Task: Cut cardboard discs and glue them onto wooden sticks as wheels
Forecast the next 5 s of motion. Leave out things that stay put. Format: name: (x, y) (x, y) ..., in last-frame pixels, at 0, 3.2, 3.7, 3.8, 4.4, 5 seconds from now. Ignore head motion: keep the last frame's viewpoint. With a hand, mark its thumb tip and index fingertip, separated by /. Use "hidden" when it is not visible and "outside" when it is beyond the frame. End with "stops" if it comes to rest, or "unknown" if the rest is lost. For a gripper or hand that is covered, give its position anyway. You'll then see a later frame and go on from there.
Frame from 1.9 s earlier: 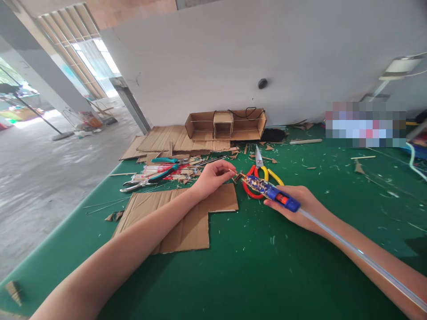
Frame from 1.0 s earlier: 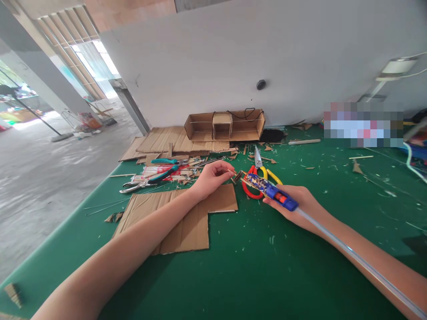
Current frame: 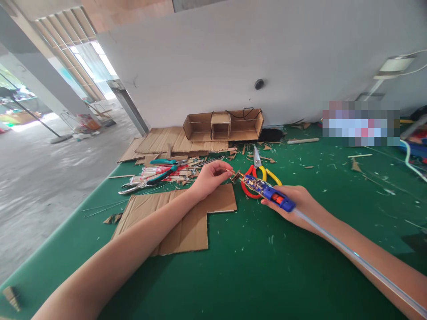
blue hot glue gun: (267, 192) hidden (263, 201) (265, 200) (266, 200) (263, 201)

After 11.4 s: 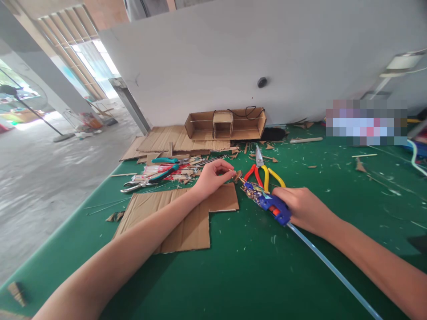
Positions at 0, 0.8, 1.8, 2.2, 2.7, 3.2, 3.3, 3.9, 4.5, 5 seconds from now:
right hand: (272, 204)/(275, 206) (273, 201)/(269, 197) (272, 203)/(272, 202) (272, 204)/(274, 204) (271, 204)/(275, 205) (272, 203)/(276, 205) (272, 202)/(276, 203) (273, 202)/(276, 204) (272, 204)/(276, 206) (273, 203)/(267, 196)

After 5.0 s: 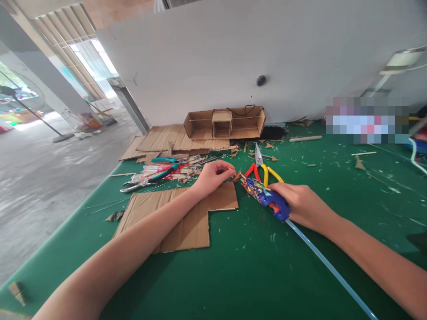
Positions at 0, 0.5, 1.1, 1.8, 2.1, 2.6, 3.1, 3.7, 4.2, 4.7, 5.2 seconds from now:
right hand: (273, 201)/(267, 195) (268, 206)/(265, 199) (269, 201)/(270, 196) (270, 202)/(270, 198) (270, 203)/(271, 199) (271, 202)/(273, 201) (272, 202)/(273, 201) (272, 202)/(274, 202) (272, 202)/(274, 201) (271, 201)/(271, 199) (272, 200)/(272, 198)

